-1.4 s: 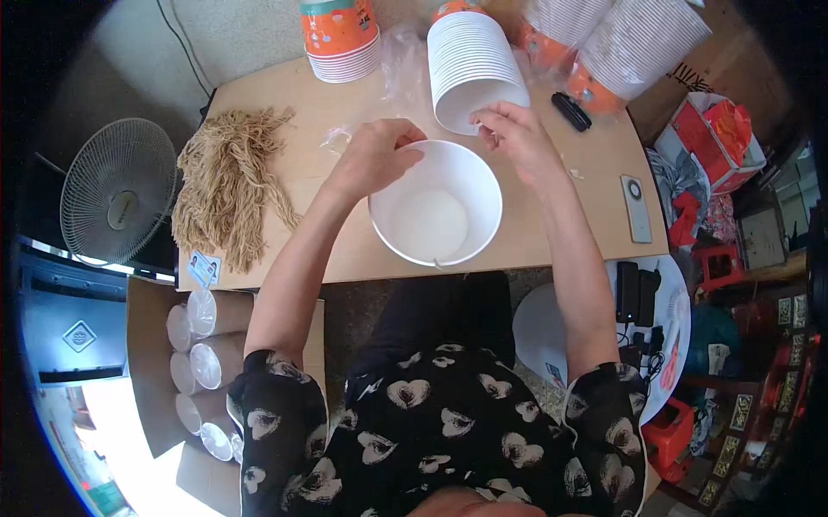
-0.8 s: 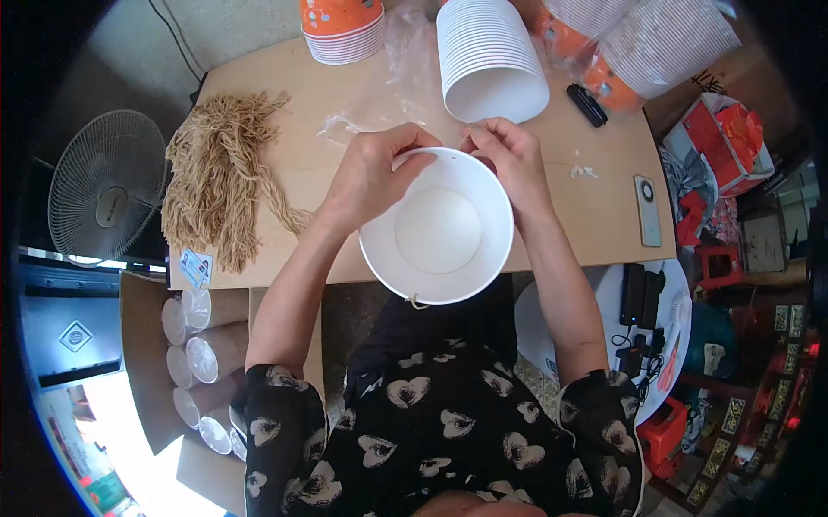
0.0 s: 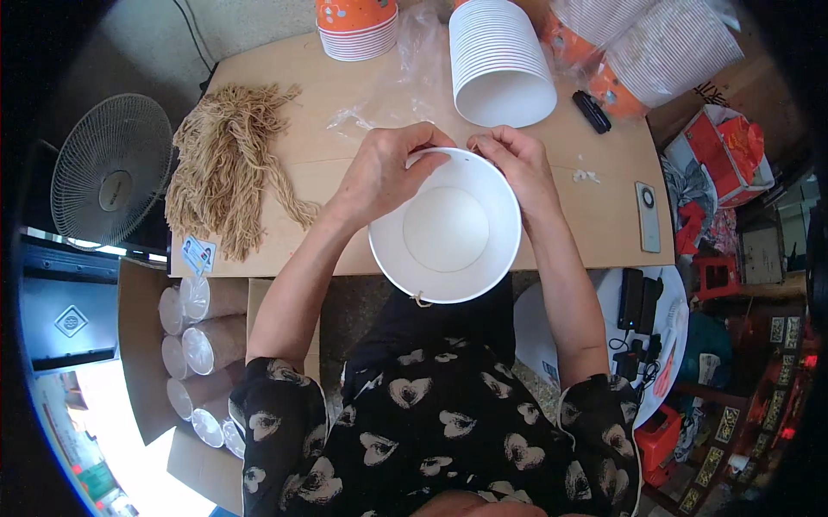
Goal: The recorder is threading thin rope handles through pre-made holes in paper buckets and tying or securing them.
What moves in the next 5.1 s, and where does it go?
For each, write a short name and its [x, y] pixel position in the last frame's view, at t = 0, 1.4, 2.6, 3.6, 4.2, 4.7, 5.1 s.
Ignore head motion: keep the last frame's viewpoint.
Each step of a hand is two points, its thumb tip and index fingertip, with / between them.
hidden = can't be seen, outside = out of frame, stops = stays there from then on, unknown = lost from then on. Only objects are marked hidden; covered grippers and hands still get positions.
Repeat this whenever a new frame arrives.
orange paper bucket with white inside: [445, 225] [447, 219] [467, 208] [474, 224] stops
thin tan rope handle: [420, 299] [415, 283] [509, 195] [482, 171] [489, 185] [492, 192] [494, 196]
left hand: [443, 160]/[447, 150] [459, 165]/[465, 162] [452, 99]/[452, 101] [473, 140]/[477, 139] [469, 146]/[481, 138] [464, 139]/[477, 136] [467, 161]/[472, 153]
right hand: [477, 141]/[471, 145] [483, 143]/[476, 148] [481, 121]/[479, 122] [510, 140]/[507, 138] [493, 146]/[486, 153] stops

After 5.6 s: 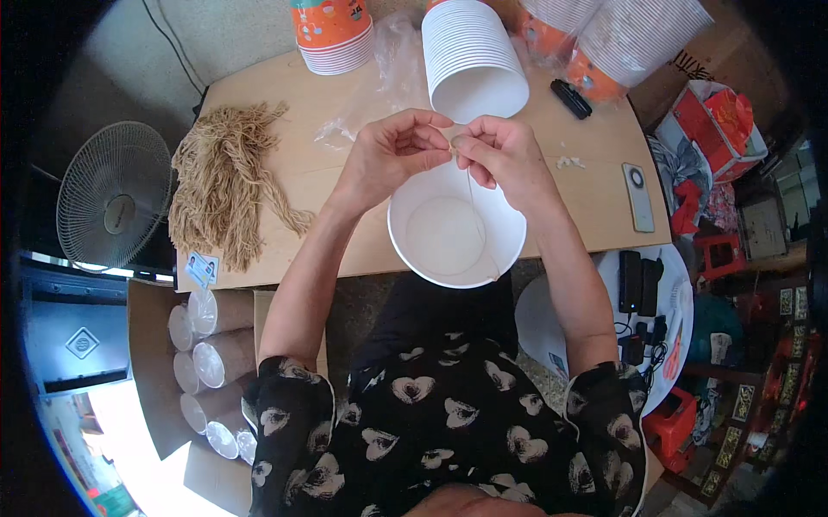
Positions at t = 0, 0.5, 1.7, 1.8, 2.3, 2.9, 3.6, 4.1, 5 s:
left hand: [445, 156]/[449, 129] [441, 157]/[445, 131] [436, 159]/[445, 156] [435, 157]/[444, 158] [431, 154]/[440, 155] [436, 159]/[445, 158] [441, 156]/[447, 151] [432, 160]/[438, 154] [423, 157]/[431, 149]
right hand: [458, 140]/[456, 145] [454, 141]/[452, 142] [460, 138]/[452, 137] [462, 143]/[459, 132] [448, 190]/[454, 166] [452, 163]/[453, 152] [458, 159]/[458, 153] [450, 162]/[449, 155] [446, 161]/[445, 153]

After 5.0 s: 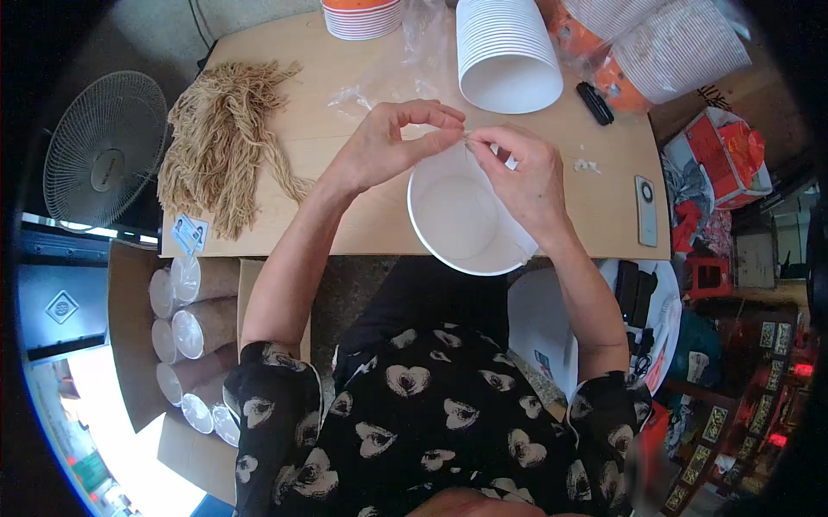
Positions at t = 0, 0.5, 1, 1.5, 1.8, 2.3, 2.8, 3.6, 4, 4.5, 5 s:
thin tan rope handle: [493, 194] [497, 196] [496, 190] [501, 203] [497, 197] [501, 183] [503, 185] [505, 185] [513, 192] [520, 189] [515, 184]
left hand: [452, 138]/[460, 131] [469, 132]/[467, 128] [472, 136]/[475, 133] [475, 135]/[480, 128] [467, 127]/[471, 115] [472, 129]/[476, 114] [470, 120]/[476, 102] [469, 136]/[472, 134] [466, 132]/[469, 132] [468, 125]/[480, 137] [460, 119]/[475, 123]
right hand: [476, 147]/[476, 137] [502, 120]/[488, 157] [502, 126]/[497, 150] [484, 145]/[480, 170] [491, 149]/[487, 166] [522, 119]/[505, 112] [489, 134]/[484, 127] [506, 135]/[499, 142] [496, 140]/[496, 129] [500, 132]/[494, 124] [491, 123]/[483, 114]

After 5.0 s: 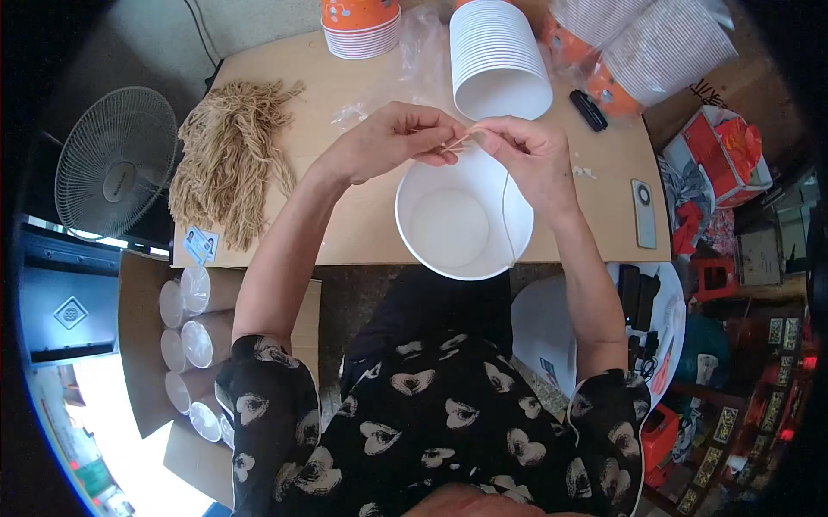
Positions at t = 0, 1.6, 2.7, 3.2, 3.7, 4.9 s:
thin tan rope handle: [505, 191] [503, 183] [499, 186] [504, 192] [504, 197] [488, 199]
left hand: [450, 133]/[465, 136] [431, 154]/[443, 125] [431, 162]/[440, 144] [430, 150]/[429, 145] [431, 155]/[432, 135] [427, 146]/[431, 139]
right hand: [479, 135]/[471, 127] [467, 121]/[460, 118] [469, 129]/[461, 138] [466, 134]/[456, 138] [459, 127]/[448, 128] [446, 136]/[439, 140]

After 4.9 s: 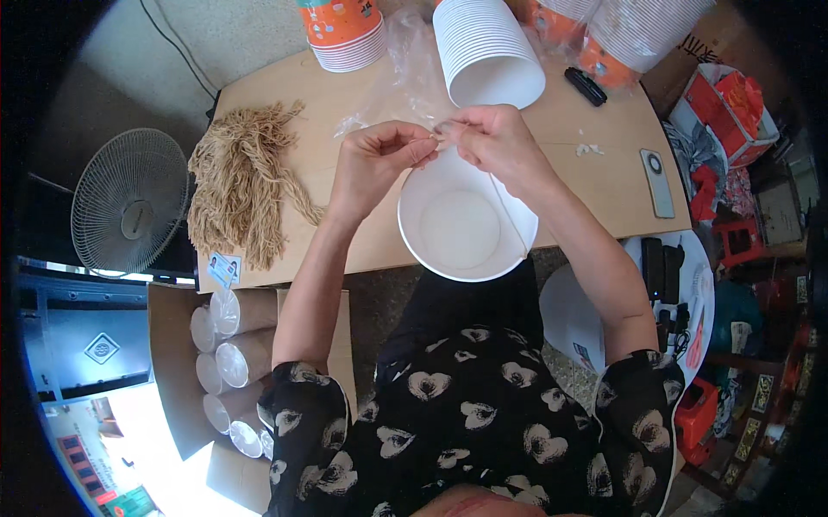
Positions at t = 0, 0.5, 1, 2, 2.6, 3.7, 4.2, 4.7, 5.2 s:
orange paper bucket with white inside: [466, 216] [474, 212] [473, 214] [480, 217] [481, 221] [485, 227] stops
thin tan rope handle: [495, 187] [438, 142] [441, 148] [485, 195] [486, 202] [485, 202] [485, 201] [489, 199] [495, 206]
left hand: [428, 144]/[431, 137] [432, 148]/[436, 146] [431, 144]/[440, 145] [442, 161]/[445, 149] [443, 169]/[450, 158] [449, 167]/[458, 152] [448, 163]/[458, 153] stops
right hand: [444, 132]/[439, 137] [457, 125]/[451, 117] [461, 156]/[458, 148] [455, 163]/[455, 147] [459, 166]/[461, 163] [465, 161]/[465, 154] [464, 162]/[467, 155] [463, 166]/[466, 158] [468, 155]/[462, 152]

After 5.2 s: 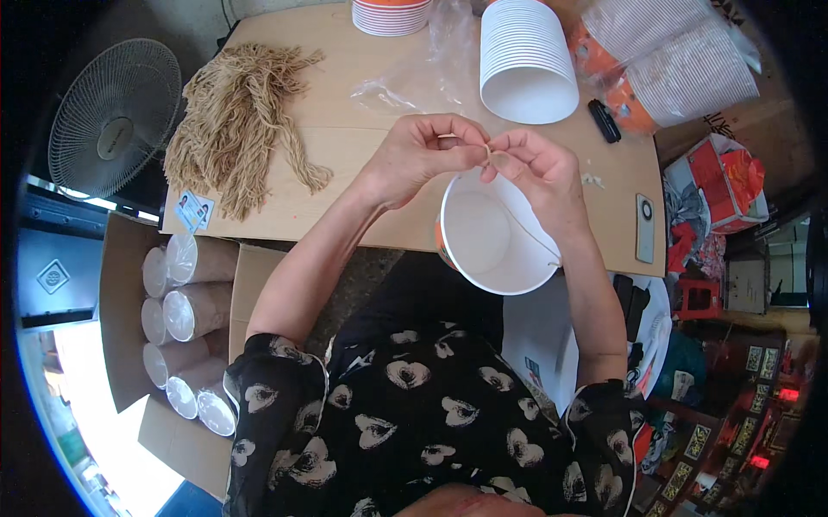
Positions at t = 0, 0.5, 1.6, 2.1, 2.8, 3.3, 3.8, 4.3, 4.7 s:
orange paper bucket with white inside: [498, 233] [496, 231] [499, 231] [502, 231] [504, 216] [532, 250] [489, 72] outside outside
thin tan rope handle: [510, 212] [503, 211] [508, 199] [520, 196] [553, 203] [580, 199] outside hidden hidden
left hand: [481, 156]/[483, 148] [476, 157]/[480, 147] [481, 158]/[488, 139] [490, 152]/[495, 142] [472, 160]/[477, 155] [451, 223]/[470, 203] [388, 42]/[389, 40] outside outside
right hand: [498, 154]/[491, 149] [495, 159]/[493, 156] [513, 141]/[506, 143] [519, 132]/[512, 132] [533, 148]/[523, 154] [626, 199]/[604, 210] outside outside outside

